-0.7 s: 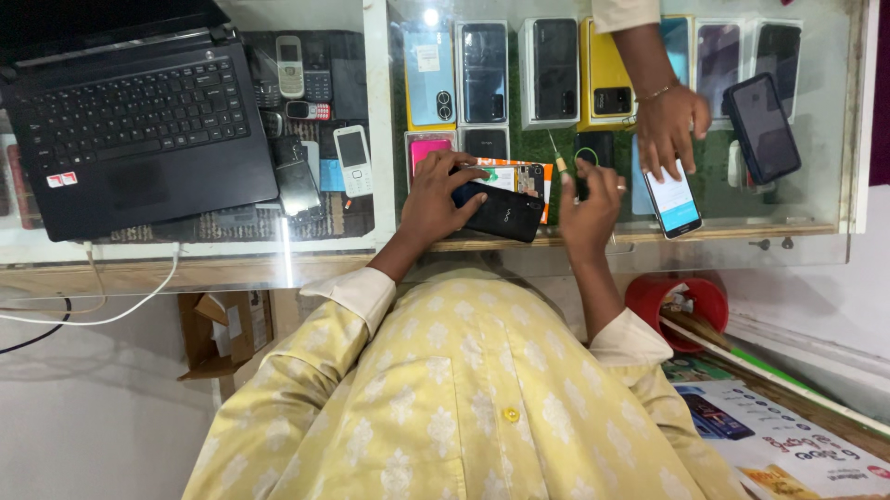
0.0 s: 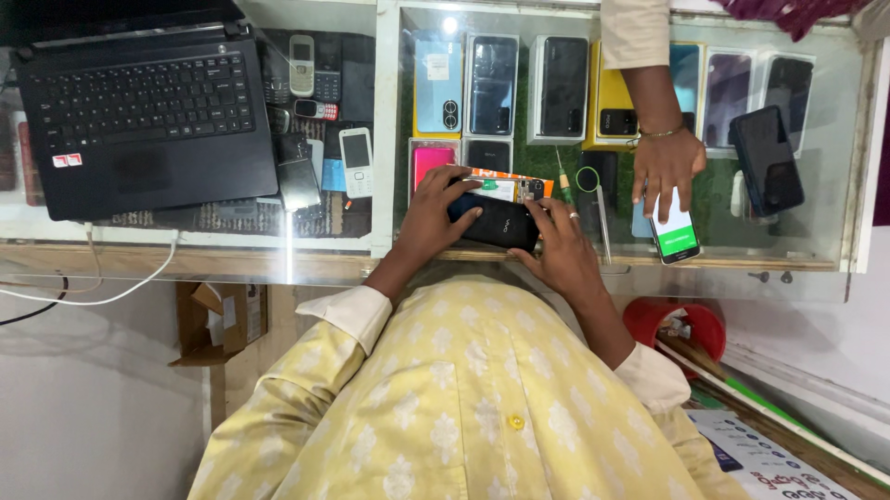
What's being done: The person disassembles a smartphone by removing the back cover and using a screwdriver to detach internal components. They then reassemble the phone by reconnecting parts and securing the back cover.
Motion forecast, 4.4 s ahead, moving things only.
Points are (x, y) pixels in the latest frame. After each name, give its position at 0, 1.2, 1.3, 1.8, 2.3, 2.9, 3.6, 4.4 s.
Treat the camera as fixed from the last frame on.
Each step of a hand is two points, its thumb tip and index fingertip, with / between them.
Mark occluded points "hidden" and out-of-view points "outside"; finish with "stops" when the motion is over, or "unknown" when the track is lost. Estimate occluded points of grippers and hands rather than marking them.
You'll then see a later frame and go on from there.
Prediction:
black smartphone with back cover: (495, 222) (498, 205) (498, 203) (496, 200) (494, 202) (494, 216) (505, 243) (513, 268)
left hand: (477, 211)/(477, 185) (468, 210)/(470, 180) (468, 207)/(470, 181) (465, 195)/(461, 171) (466, 215)/(457, 173) (471, 220)/(476, 203) (484, 240)/(524, 252) (497, 288)/(546, 264)
right hand: (509, 254)/(527, 198) (518, 231)/(538, 177) (519, 231)/(539, 174) (519, 232)/(527, 173) (514, 236)/(527, 166) (516, 237)/(530, 185) (538, 253)/(542, 184) (560, 231)/(566, 193)

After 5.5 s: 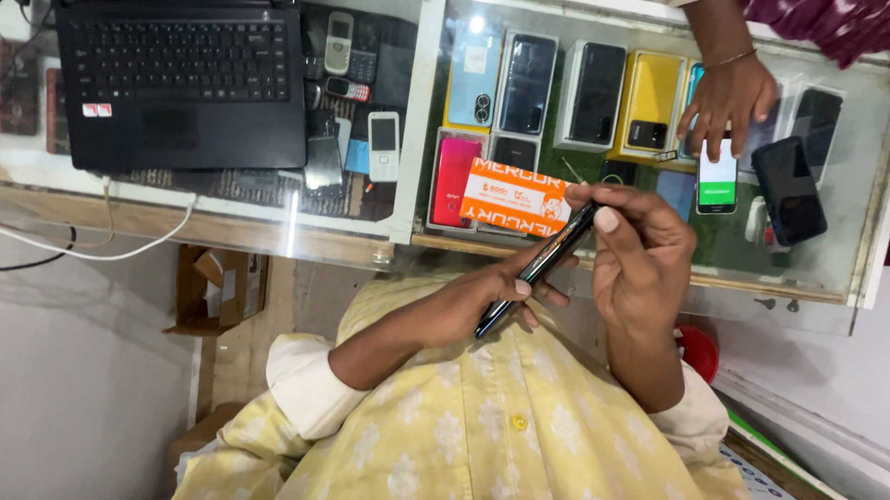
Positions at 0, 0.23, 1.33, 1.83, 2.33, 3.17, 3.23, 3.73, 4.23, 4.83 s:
black smartphone with back cover: (537, 269) (546, 271) (528, 261) (499, 271) (556, 356) outside outside outside outside outside
metal tweezers: (629, 225) (629, 225) (629, 225) (633, 202) (704, 435) outside outside outside hidden hidden
left hand: (525, 293)/(568, 239) (531, 292)/(577, 245) (522, 294)/(541, 241) (484, 306)/(520, 254) (514, 386)/(578, 337) outside outside outside outside outside
right hand: (603, 214)/(607, 195) (610, 219)/(615, 197) (625, 249)/(647, 228) (635, 231)/(647, 203) (676, 418)/(695, 411) outside outside outside outside outside

